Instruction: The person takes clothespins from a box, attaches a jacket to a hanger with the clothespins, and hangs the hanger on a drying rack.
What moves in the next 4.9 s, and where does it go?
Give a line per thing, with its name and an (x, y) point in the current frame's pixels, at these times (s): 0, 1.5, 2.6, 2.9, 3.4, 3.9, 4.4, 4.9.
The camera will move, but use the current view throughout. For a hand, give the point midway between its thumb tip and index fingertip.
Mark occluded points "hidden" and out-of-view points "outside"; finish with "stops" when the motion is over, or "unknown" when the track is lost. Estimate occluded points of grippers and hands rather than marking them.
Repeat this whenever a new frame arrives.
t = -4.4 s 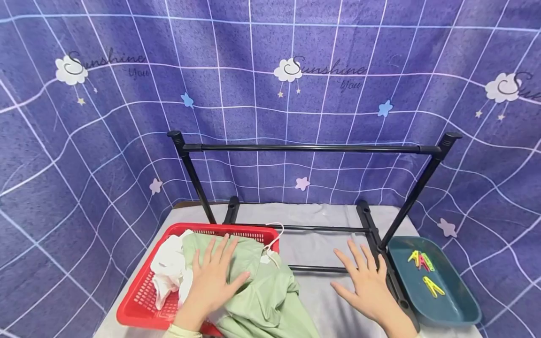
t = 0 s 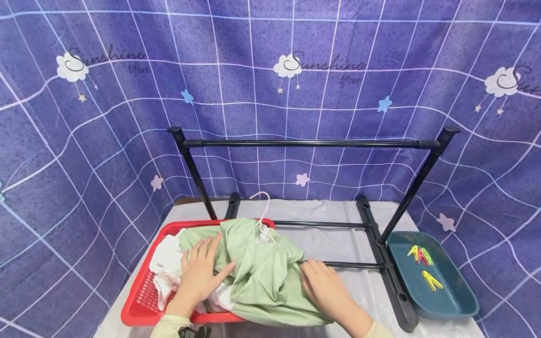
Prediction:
left hand: (222, 248) (209, 240) (206, 230) (207, 229) (205, 228) (202, 231) stops
right hand: (297, 274) (297, 263) stops

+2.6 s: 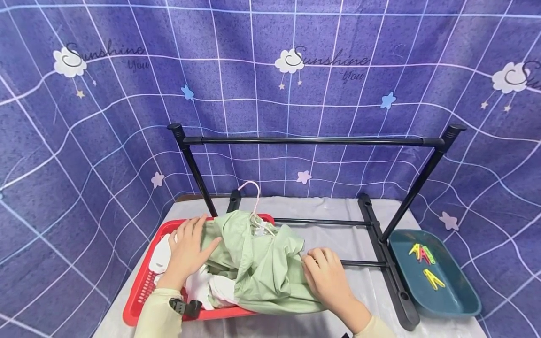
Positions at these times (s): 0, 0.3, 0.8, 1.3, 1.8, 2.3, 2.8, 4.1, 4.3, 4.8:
light green jacket on a pink hanger: (255, 261) (255, 261) (255, 261) (254, 260) (254, 259) (254, 258) (253, 256) (253, 251) stops
left hand: (207, 228) (207, 227) (206, 226) (202, 229) (201, 230) (200, 228) (199, 226) (198, 218) stops
right hand: (298, 261) (298, 261) (298, 263) (298, 262) (298, 262) (299, 260) (300, 255) (304, 248) (303, 245) (304, 239)

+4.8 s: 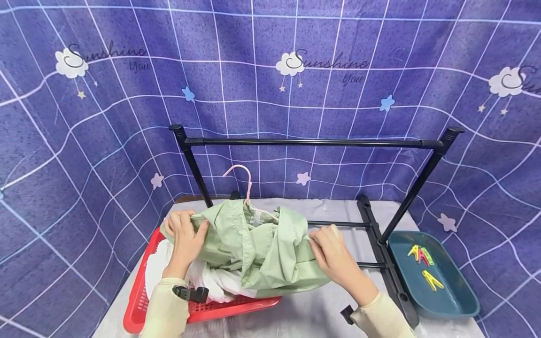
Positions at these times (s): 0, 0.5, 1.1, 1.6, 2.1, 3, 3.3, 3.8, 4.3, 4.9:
right hand: (305, 240) (306, 236) (307, 232) (307, 228) stops

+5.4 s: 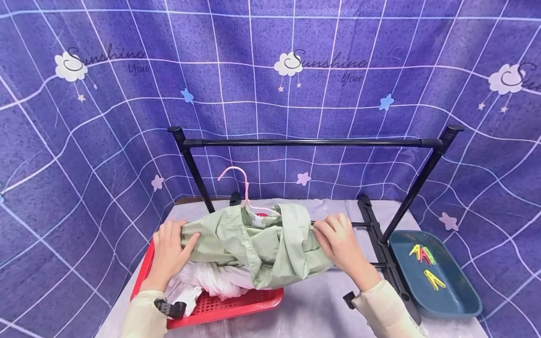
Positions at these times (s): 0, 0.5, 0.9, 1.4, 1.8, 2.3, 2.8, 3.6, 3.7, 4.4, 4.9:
left hand: (185, 229) (184, 230) (186, 233) (188, 237) stops

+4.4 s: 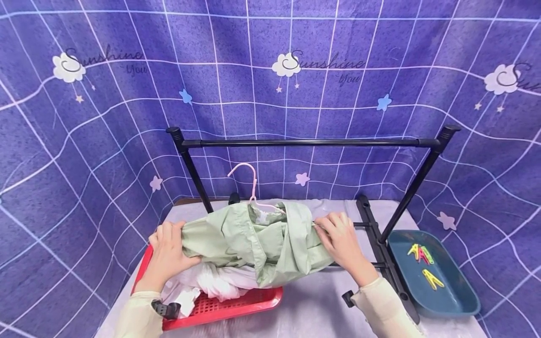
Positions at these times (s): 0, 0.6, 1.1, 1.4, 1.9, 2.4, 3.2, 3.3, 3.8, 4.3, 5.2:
right hand: (310, 226) (310, 227) (310, 226) (310, 226) (311, 227) (315, 228) (329, 227) (331, 228) (342, 229) (350, 230) (361, 231)

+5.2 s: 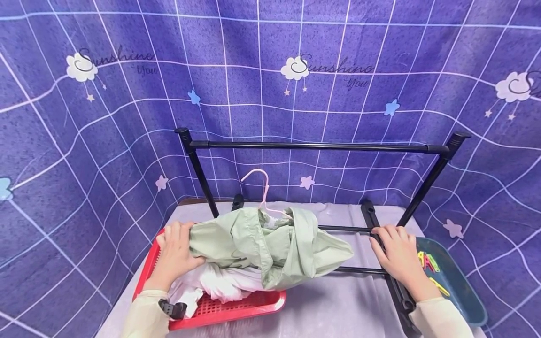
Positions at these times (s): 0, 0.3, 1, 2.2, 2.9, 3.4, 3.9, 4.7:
right hand: (367, 236) (369, 237) (375, 238) (383, 242) (390, 243) (394, 243) (398, 245) (400, 250)

